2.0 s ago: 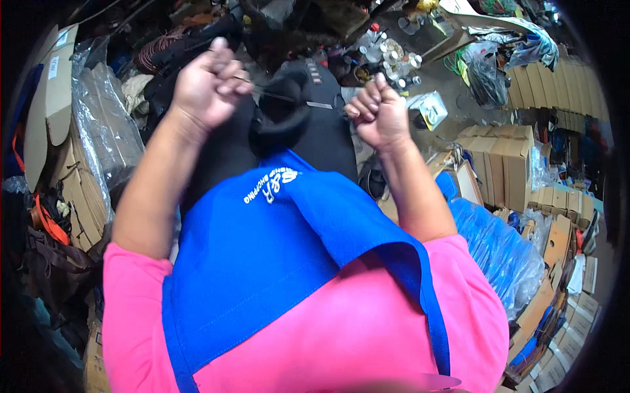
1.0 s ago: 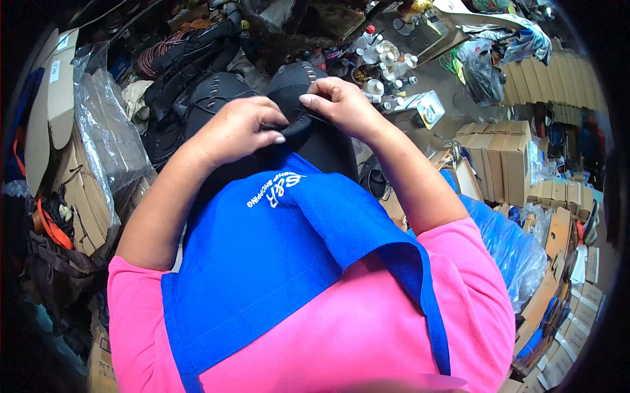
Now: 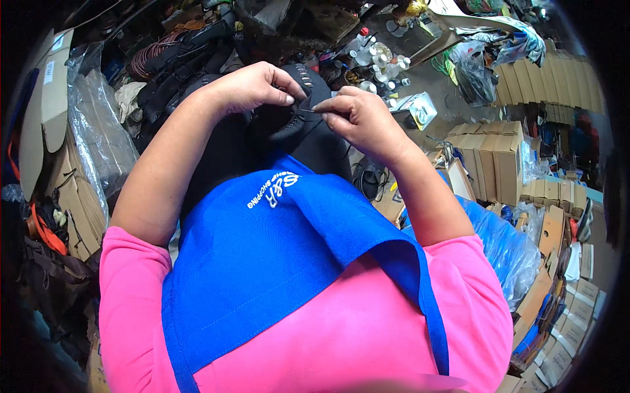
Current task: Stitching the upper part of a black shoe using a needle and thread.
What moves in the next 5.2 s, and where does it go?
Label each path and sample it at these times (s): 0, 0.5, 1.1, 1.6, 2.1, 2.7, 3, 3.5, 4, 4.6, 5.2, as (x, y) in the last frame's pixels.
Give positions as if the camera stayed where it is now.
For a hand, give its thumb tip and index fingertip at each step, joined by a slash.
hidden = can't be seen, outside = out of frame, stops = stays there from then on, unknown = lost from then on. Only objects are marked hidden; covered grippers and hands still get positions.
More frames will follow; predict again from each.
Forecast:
black thread: (309, 120) (312, 120) (314, 121) (289, 112) (262, 105) (275, 94) (276, 93) (275, 94) (274, 95) (278, 91) (281, 87)
metal sewing needle: (306, 110) (306, 112) (306, 113) (299, 113) (293, 105) hidden hidden hidden hidden (286, 110) (283, 109)
metal sewing needle: hidden hidden hidden hidden (279, 120) (291, 109) (292, 109) hidden hidden (305, 109) (311, 105)
left hand: (289, 105)/(301, 100) (289, 108)/(304, 102) (294, 109)/(306, 103) (290, 109)/(302, 99) (259, 122)/(268, 115) (270, 112)/(279, 103) (273, 114)/(280, 105) (281, 112)/(289, 105) (274, 116)/(276, 104) (274, 116)/(280, 106) (271, 115)/(266, 110)
right hand: (329, 119)/(321, 111) (324, 119)/(318, 111) (324, 119)/(315, 112) (310, 117)/(309, 108) (322, 129)/(308, 113) (327, 113)/(309, 107) (327, 115)/(309, 108) (323, 118)/(303, 107) (319, 120)/(306, 106) (315, 115)/(305, 104) (322, 109)/(326, 106)

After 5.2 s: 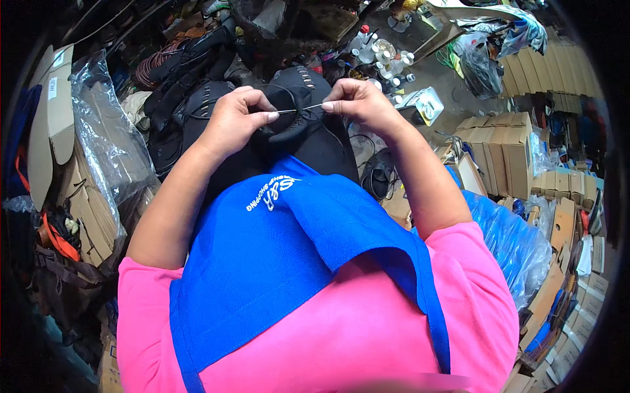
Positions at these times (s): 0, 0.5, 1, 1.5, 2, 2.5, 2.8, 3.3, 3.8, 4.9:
black shoe: (286, 120) (294, 116) (286, 118) (276, 145) (276, 145) (285, 127) (285, 121) (285, 126) (285, 116) (281, 118)
black thread: (282, 90) (318, 119) (294, 110) (286, 110) (278, 109) (320, 110) (317, 110) (312, 108) (307, 107) (266, 83)
metal sewing needle: (314, 106) (325, 106) (379, 115) (415, 124) (440, 131) (308, 101) (305, 109) hidden hidden hidden
left hand: (274, 118)/(269, 114) (288, 113)/(290, 106) (271, 117)/(272, 111) (287, 112)/(286, 118) (66, 161)/(62, 157) (296, 111)/(295, 97) (297, 109)/(298, 107) (290, 119)/(304, 111) (277, 112)/(279, 85) (173, 111)/(171, 77)
right hand: (324, 110)/(328, 107) (354, 87)/(354, 84) (325, 109)/(319, 107) (341, 39)/(323, 54) (443, 136)/(442, 130) (325, 100)/(320, 96) (317, 113)/(313, 108) (327, 120)/(313, 114) (315, 109)/(313, 110) (376, 109)/(374, 85)

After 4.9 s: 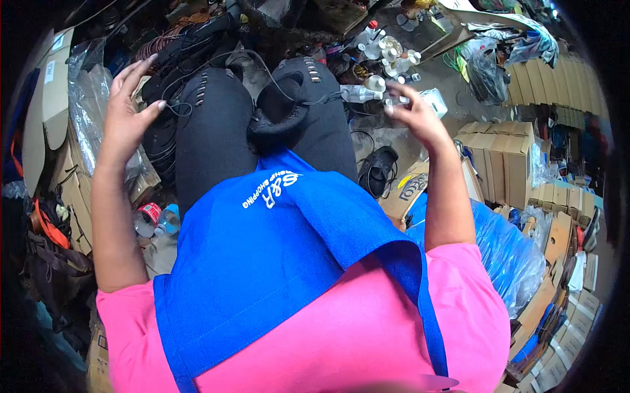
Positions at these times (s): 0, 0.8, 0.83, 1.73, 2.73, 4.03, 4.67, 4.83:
black thread: (266, 74) hidden hidden (306, 114) hidden hidden hidden hidden
left hand: (167, 99)/(166, 64) (276, 100)/(282, 88) (280, 93)/(287, 82) (288, 103)/(299, 97) (296, 98)/(304, 89) (268, 112)/(278, 102) (277, 110)/(288, 101) (272, 111)/(286, 100)
right hand: (379, 107)/(378, 82) (301, 94)/(316, 102) (299, 104)/(316, 112) (324, 116)/(318, 107) (311, 115)/(309, 102) (324, 114)/(309, 106) stops

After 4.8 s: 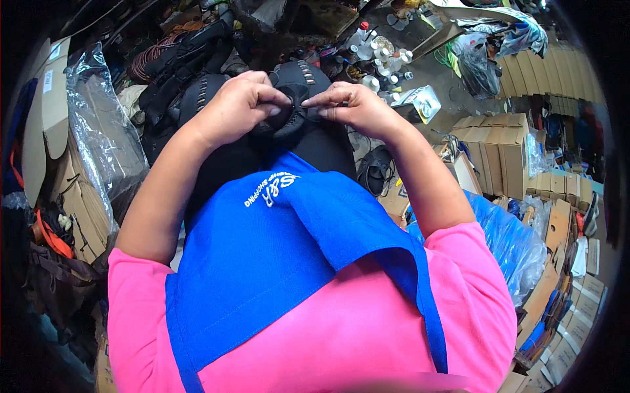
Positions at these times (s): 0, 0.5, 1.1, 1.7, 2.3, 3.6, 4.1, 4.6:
black thread: hidden hidden (290, 93) (321, 120) (281, 107) (271, 105) (312, 105) (316, 103)
metal sewing needle: hidden hidden (286, 109) (323, 103) hidden (428, 128) (305, 98) (301, 108)
left hand: (272, 113)/(286, 102) (288, 113)/(289, 103) (275, 112)/(278, 105) (279, 109)/(284, 102) (196, 122)/(200, 113) (53, 157)/(46, 152) (288, 105)/(290, 92) (286, 110)/(296, 104)
right hand: (322, 117)/(306, 104) (306, 113)/(302, 104) (321, 123)/(322, 114) (347, 75)/(353, 70) (353, 107)/(350, 102) (432, 134)/(429, 128) (322, 97)/(316, 90) (318, 115)/(311, 107)

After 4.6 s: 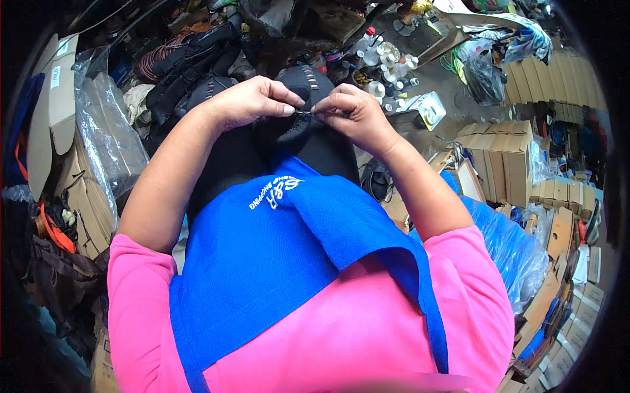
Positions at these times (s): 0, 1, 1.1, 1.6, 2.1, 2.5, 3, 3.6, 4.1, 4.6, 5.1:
black thread: (321, 108) (329, 104) (346, 98) (324, 119) (316, 110) (318, 114) (322, 119) (314, 117) (284, 108) (253, 100) (222, 94)
metal sewing needle: (306, 112) hidden hidden hidden hidden hidden (325, 111) (315, 110) (312, 109) (302, 111) (300, 108)
left hand: (291, 115)/(301, 109) (280, 124)/(280, 110) (280, 122)/(282, 111) (260, 52)/(292, 77) (197, 113)/(200, 67) (303, 105)/(302, 89) (301, 102)/(306, 98) (295, 104)/(307, 100) (302, 105)/(311, 100) (299, 112)/(309, 105) (257, 127)/(268, 118)
right hand: (322, 119)/(316, 112) (350, 104)/(346, 114) (431, 87)/(417, 90) (363, 140)/(373, 145) (405, 111)/(397, 114) (317, 119)/(325, 115) (345, 122)/(337, 112) (331, 121)/(325, 111) (329, 118)/(322, 109) (316, 117)/(313, 109) (328, 136)/(314, 115)

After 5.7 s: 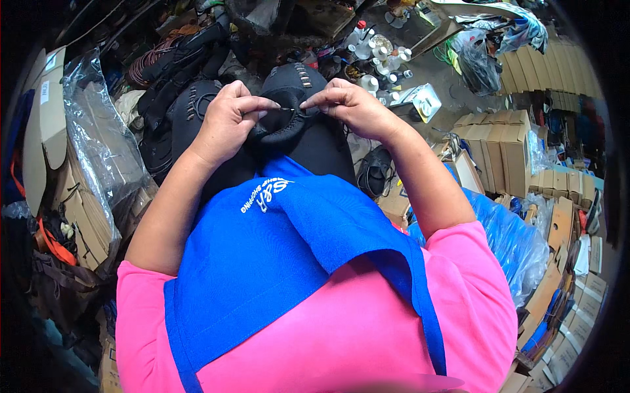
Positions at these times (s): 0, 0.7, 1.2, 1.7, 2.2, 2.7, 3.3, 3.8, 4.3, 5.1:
black thread: hidden hidden hidden hidden (286, 98) (324, 110) (282, 111) (292, 101) (270, 106) (304, 110)
metal sewing needle: hidden hidden hidden hidden (280, 110) hidden hidden (241, 122) hidden hidden
metal sewing needle: hidden hidden hidden hidden (305, 104) (320, 104) hidden hidden (442, 119) (301, 104)
right hand: (322, 112)/(304, 107) (321, 118)/(299, 107) (309, 117)/(299, 105) (300, 110)/(303, 109) (316, 104)/(322, 106) (346, 95)/(353, 91) (321, 104)/(317, 100) (359, 17)/(334, 31) (441, 121)/(440, 114) (311, 105)/(304, 99)

